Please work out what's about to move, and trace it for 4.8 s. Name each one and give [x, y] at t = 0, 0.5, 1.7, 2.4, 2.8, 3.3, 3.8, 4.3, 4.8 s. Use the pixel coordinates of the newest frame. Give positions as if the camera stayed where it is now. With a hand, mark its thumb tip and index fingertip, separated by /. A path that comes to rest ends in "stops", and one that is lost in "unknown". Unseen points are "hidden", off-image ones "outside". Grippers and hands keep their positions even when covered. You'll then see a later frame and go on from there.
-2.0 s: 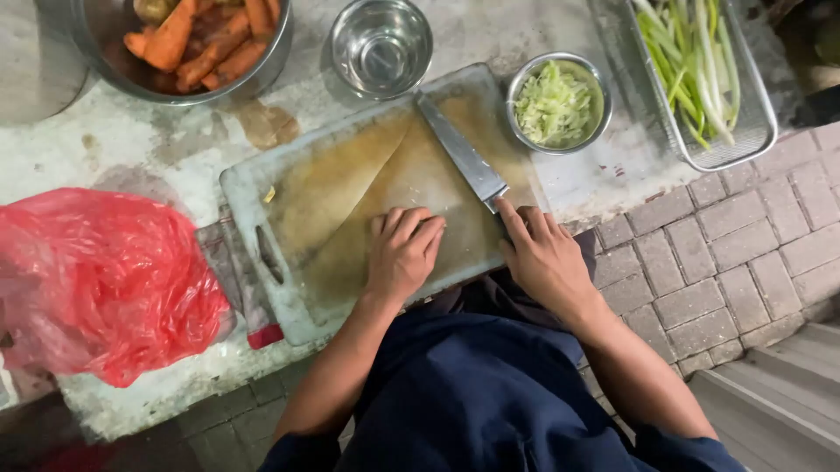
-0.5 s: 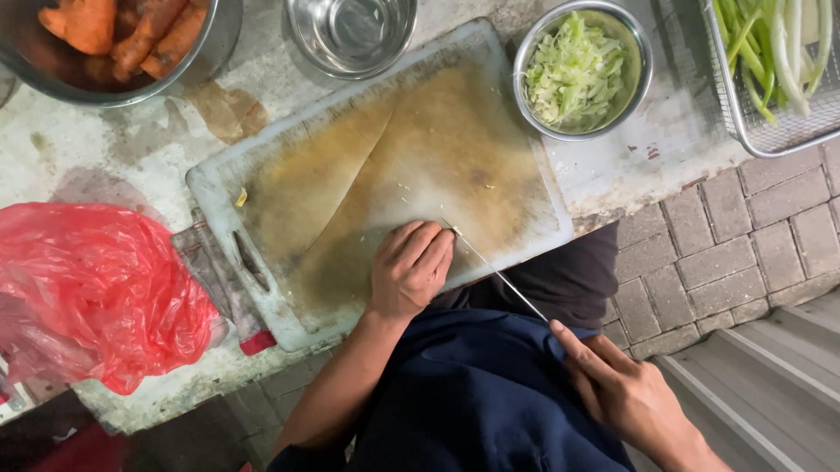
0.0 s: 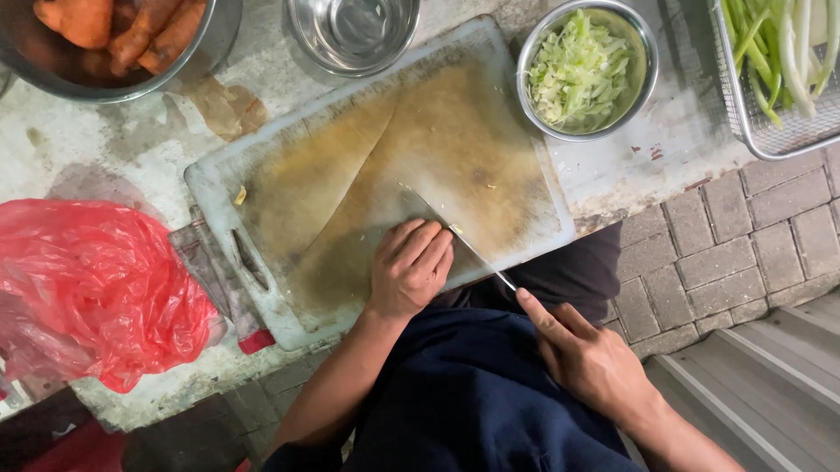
chef's knife with black handle: [488, 265] [531, 298] [522, 297] [527, 303] [516, 292] [525, 285] [522, 300] [521, 298] [523, 292]
right hand: [541, 338]/[524, 295] [583, 371]/[568, 332] [573, 366]/[555, 323] [581, 373]/[561, 333] [568, 360]/[548, 318] [578, 359]/[562, 320] [573, 366]/[555, 328] [572, 365]/[553, 325] [573, 360]/[557, 320]

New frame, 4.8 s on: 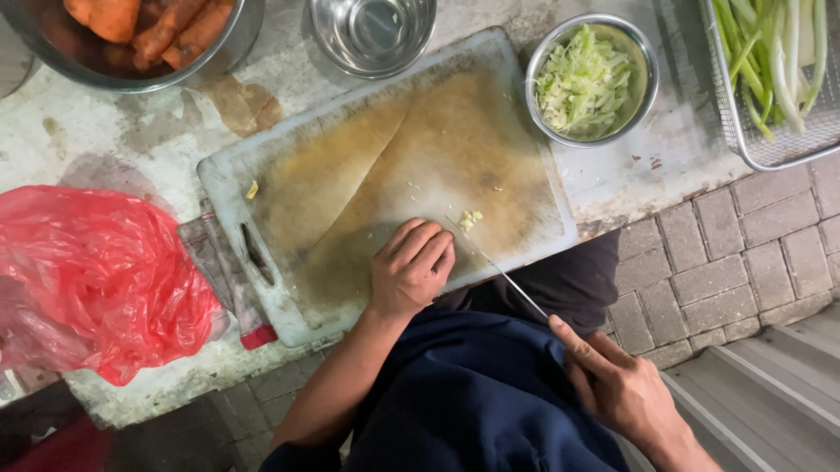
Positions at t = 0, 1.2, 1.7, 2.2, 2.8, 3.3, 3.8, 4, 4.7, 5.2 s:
chef's knife with black handle: [525, 295] [523, 290] [524, 302] [507, 288] [521, 291] [505, 288] [515, 294] [518, 292] [506, 293] [507, 289]
right hand: [573, 363]/[558, 322] [573, 355]/[554, 316] [572, 369]/[556, 331] [551, 353]/[536, 315] [568, 359]/[555, 320] [549, 356]/[534, 315] [564, 361]/[548, 320] [565, 359]/[550, 317] [553, 362]/[538, 318] [552, 355]/[539, 314]

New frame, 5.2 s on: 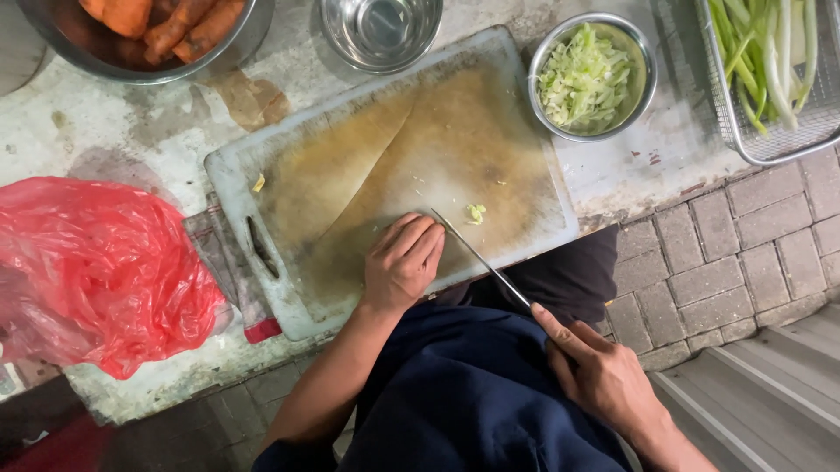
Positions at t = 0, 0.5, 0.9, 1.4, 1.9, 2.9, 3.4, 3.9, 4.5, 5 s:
chef's knife with black handle: [508, 283] [491, 271] [510, 270] [508, 290] [500, 284] [501, 285] [503, 289] [518, 280] [511, 286] [540, 269]
left hand: [439, 225]/[441, 233] [436, 223]/[439, 232] [440, 226]/[440, 230] [432, 224]/[435, 239] [432, 225]/[433, 243] [444, 229]/[445, 234] [441, 230]/[438, 230] [430, 220]/[431, 235] [421, 224]/[428, 240] [434, 220]/[443, 238]
right hand: [553, 348]/[540, 307] [534, 339]/[521, 294] [554, 337]/[541, 293] [555, 358]/[540, 314] [546, 349]/[533, 306] [545, 342]/[528, 300] [551, 349]/[535, 308] [561, 349]/[553, 306] [557, 353]/[543, 311] [581, 342]/[572, 302]

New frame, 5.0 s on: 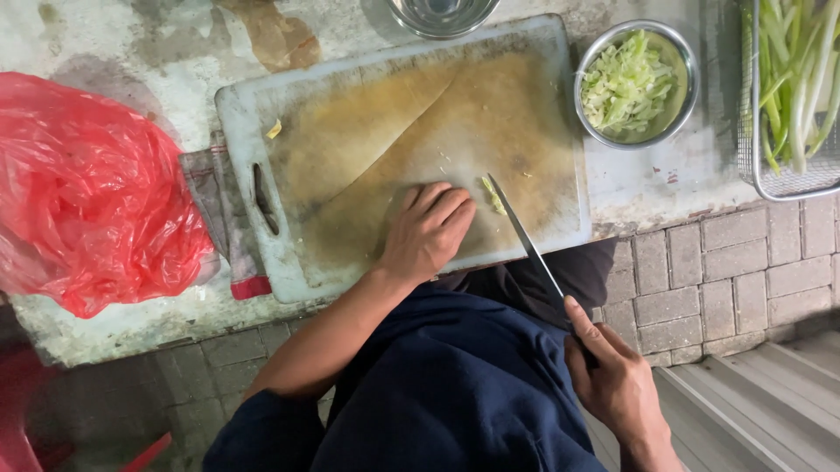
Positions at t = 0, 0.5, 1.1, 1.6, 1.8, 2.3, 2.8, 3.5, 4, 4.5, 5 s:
chef's knife with black handle: [542, 266] [536, 277] [544, 286] [511, 237] [518, 244] [541, 284] [506, 240] [528, 279] [525, 273] [522, 278] [537, 275]
left hand: [454, 199]/[461, 218] [468, 198]/[477, 211] [463, 195]/[479, 200] [472, 192]/[478, 199] [471, 191]/[472, 209] [474, 193]/[475, 210] [470, 197]/[474, 209] [473, 198]/[472, 209] [476, 201]/[474, 205] [471, 199]/[470, 209] [468, 198]/[468, 213]
right hand: [570, 342]/[570, 302] [568, 346]/[563, 308] [585, 351]/[578, 312] [552, 306]/[545, 262] [560, 314]/[553, 270] [584, 358]/[573, 315] [540, 311]/[535, 264] [563, 350]/[557, 305] [560, 343]/[556, 298] [556, 349]/[552, 303] [572, 344]/[566, 301]

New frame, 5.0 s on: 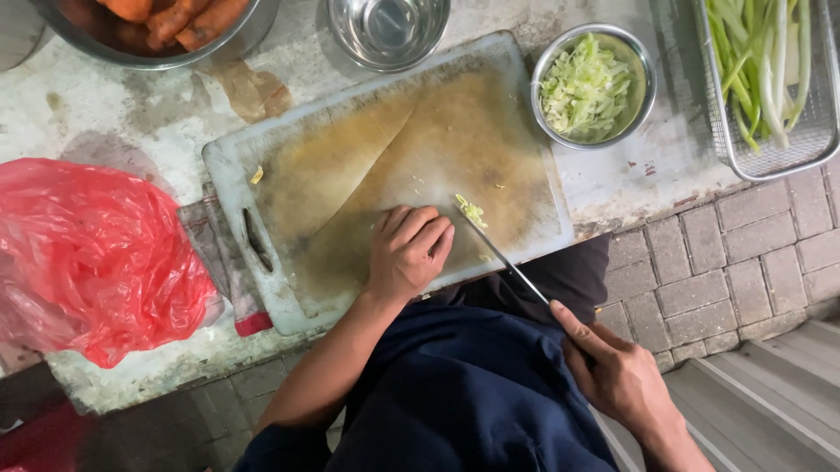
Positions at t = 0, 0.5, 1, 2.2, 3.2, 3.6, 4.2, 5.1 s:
chef's knife with black handle: [528, 282] [567, 285] [573, 282] [597, 304] [501, 263] [539, 236] [643, 280] [569, 292]
small pile of sliced spring onion: [470, 210] [470, 210] [470, 210] [476, 204] [468, 199] [522, 167] [584, 67] hidden
left hand: [441, 217]/[444, 231] [446, 213]/[450, 213] [464, 228]/[464, 244] [465, 197]/[470, 202] [472, 218]/[473, 177] [527, 180]/[536, 145] [575, 101]/[576, 109] [759, 55]/[733, 74]
right hand: [570, 347]/[558, 305] [609, 338]/[596, 315] [607, 333]/[602, 313] [642, 342]/[636, 328] [524, 313]/[520, 274] [553, 301]/[561, 256] [643, 342]/[658, 303] [589, 344]/[586, 304]

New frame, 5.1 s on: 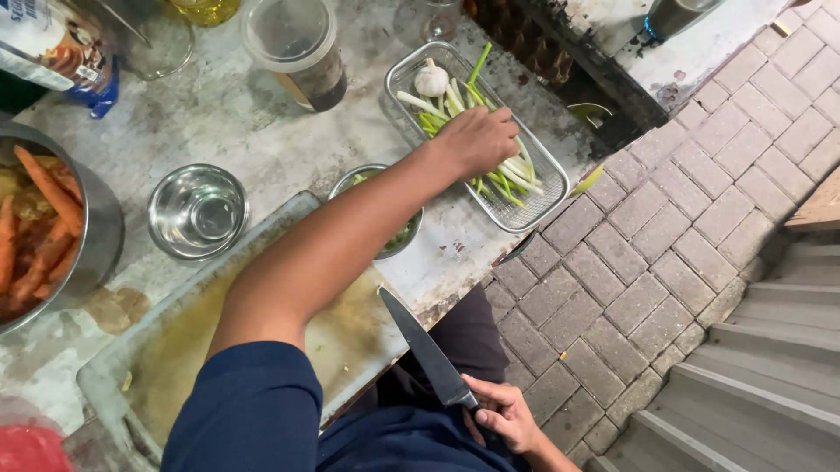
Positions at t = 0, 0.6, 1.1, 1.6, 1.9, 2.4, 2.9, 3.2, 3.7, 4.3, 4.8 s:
chef's knife with black handle: [442, 372] [444, 362] [420, 378] [428, 381] [431, 353] [397, 360] [401, 369] [397, 373] [406, 381] [374, 352] [394, 378]
pale spring onion stalk: hidden [291, 279] [256, 341] [258, 338] [248, 332] [254, 325] stops
left hand: [496, 137]/[484, 156] [295, 288]/[300, 275] [266, 351]/[277, 348] [315, 328]/[312, 337] [311, 320]/[311, 322] [311, 315]/[308, 327] [310, 319]/[317, 325] stops
right hand: [476, 416]/[461, 377] [481, 407]/[466, 367] [457, 424]/[443, 381] [457, 445]/[454, 394] [456, 415]/[453, 370] [439, 424]/[423, 383] [440, 429]/[424, 388] [437, 430]/[420, 390] [448, 445]/[431, 403] [417, 417]/[402, 370] [435, 442]/[418, 399]

